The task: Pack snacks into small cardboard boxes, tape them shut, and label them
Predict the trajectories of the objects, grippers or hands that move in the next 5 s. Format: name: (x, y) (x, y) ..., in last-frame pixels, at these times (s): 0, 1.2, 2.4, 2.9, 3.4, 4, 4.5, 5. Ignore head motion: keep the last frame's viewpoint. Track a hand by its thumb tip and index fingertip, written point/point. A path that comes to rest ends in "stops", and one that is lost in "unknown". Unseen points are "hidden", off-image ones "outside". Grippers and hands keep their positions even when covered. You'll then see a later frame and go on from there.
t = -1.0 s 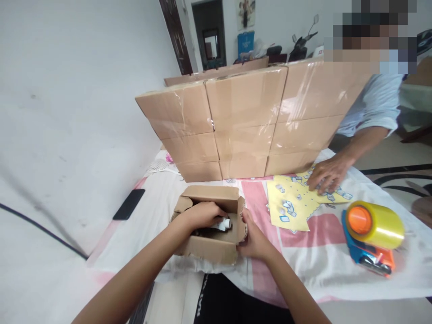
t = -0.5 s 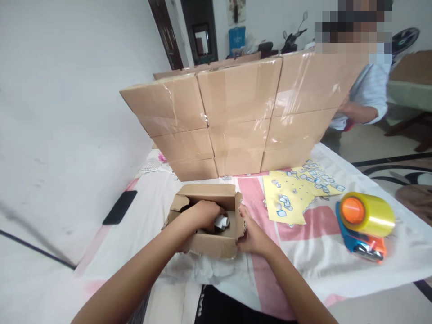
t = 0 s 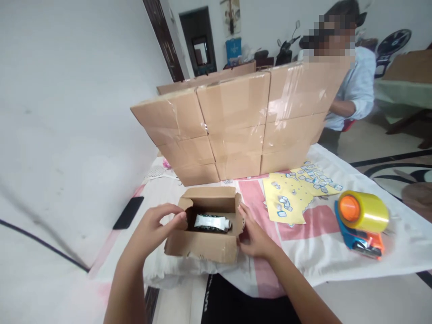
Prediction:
small cardboard box: (205, 226) (216, 233) (214, 228) (214, 225) (208, 217) (201, 215) stops
tape dispenser with yellow tape roll: (361, 222) (361, 222) (361, 222) (356, 218) (336, 225) (273, 221) (271, 233) (279, 241)
left hand: (188, 211)/(188, 216) (195, 283)/(184, 230) (209, 250)/(211, 237) (217, 238)/(212, 237) (212, 226)/(209, 210) (262, 235)/(263, 242) (260, 257)/(257, 275) (270, 299)/(265, 289)
right hand: (234, 243)/(236, 205) (237, 204)/(234, 188) unknown

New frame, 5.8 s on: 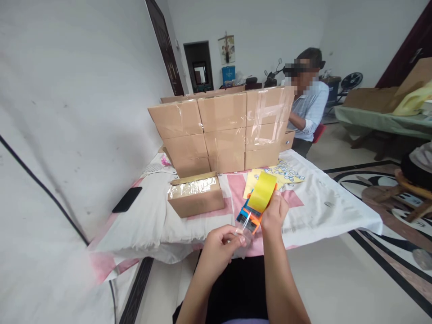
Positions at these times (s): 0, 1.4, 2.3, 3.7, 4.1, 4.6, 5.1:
tape dispenser with yellow tape roll: (258, 202) (256, 205) (289, 197) stops
strip of clear tape: (246, 233) (224, 241) (196, 226) (180, 180) (197, 183) (197, 184) hidden
left hand: (244, 239)/(244, 239) (221, 233)/(225, 233) (192, 220)/(193, 213) (189, 192)/(186, 180) (186, 192)/(184, 179) (194, 197)/(196, 191) (194, 200)/(197, 197)
right hand: (277, 191)/(266, 204) (275, 180)/(260, 184) (288, 194)/(298, 194) (189, 169)/(183, 175) (195, 178)/(195, 180) (198, 180)/(196, 173) (242, 169)/(240, 170)

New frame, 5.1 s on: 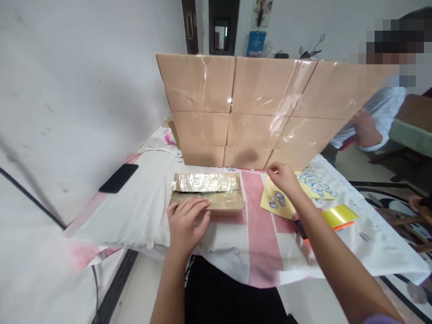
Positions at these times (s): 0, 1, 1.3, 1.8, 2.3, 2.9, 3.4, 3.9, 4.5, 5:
small blue-bordered label sticker: hidden (270, 205) (267, 207) (258, 213) (260, 224) (259, 237) (259, 241) (259, 240) (259, 237) (256, 234)
left hand: (204, 208)/(208, 204) (205, 204)/(210, 194) (205, 205)/(210, 195) (246, 218)/(251, 212) (256, 230)/(261, 223) (254, 240)/(259, 241) (251, 238)/(257, 247) (252, 235)/(255, 243) (248, 232)/(252, 240) (244, 228)/(248, 235)
right hand: (266, 172)/(262, 172) (273, 205)/(274, 208) (275, 204)/(274, 207) (263, 210)/(267, 223) (264, 227)/(261, 237) (265, 240)/(265, 253) (264, 242)/(266, 254) (266, 242)/(269, 254) (266, 241)/(269, 251) (261, 238)/(263, 249)

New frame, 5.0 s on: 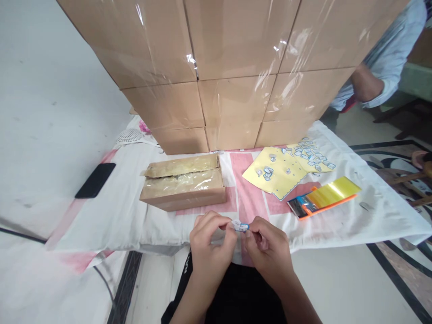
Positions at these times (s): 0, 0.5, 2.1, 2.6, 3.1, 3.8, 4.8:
small blue-bordered label sticker: (242, 227) (240, 222) (231, 190) (225, 181) (222, 183) (232, 182) (231, 182)
left hand: (227, 222)/(233, 230) (219, 214)/(224, 217) (184, 205)/(175, 194) (154, 187)/(140, 175) (152, 190)/(141, 178) (155, 190)/(147, 182) (155, 190)/(147, 183)
right hand: (248, 230)/(251, 243) (245, 225)/(249, 237) (234, 187)/(232, 193) (228, 179)/(225, 183) (223, 182)/(224, 185) (232, 181)/(234, 183) (229, 187)/(232, 184)

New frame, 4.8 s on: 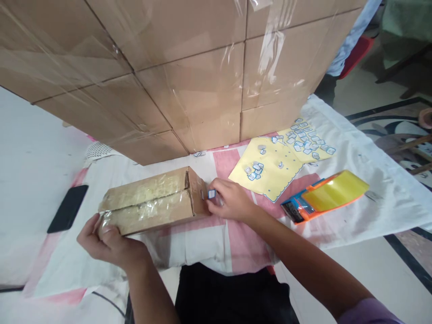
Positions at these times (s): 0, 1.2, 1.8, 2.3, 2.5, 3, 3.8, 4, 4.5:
small blue-bordered label sticker: (211, 193) (210, 182) (215, 182) (212, 191) (212, 190) (209, 196) (204, 195) stops
right hand: (210, 200)/(212, 197) (203, 191)/(209, 186) (211, 191)/(212, 185) (211, 203)/(211, 192) (211, 202)/(209, 193) (209, 205)/(209, 197) (206, 193)/(208, 196) (204, 195)/(208, 197) (205, 196)/(204, 192)

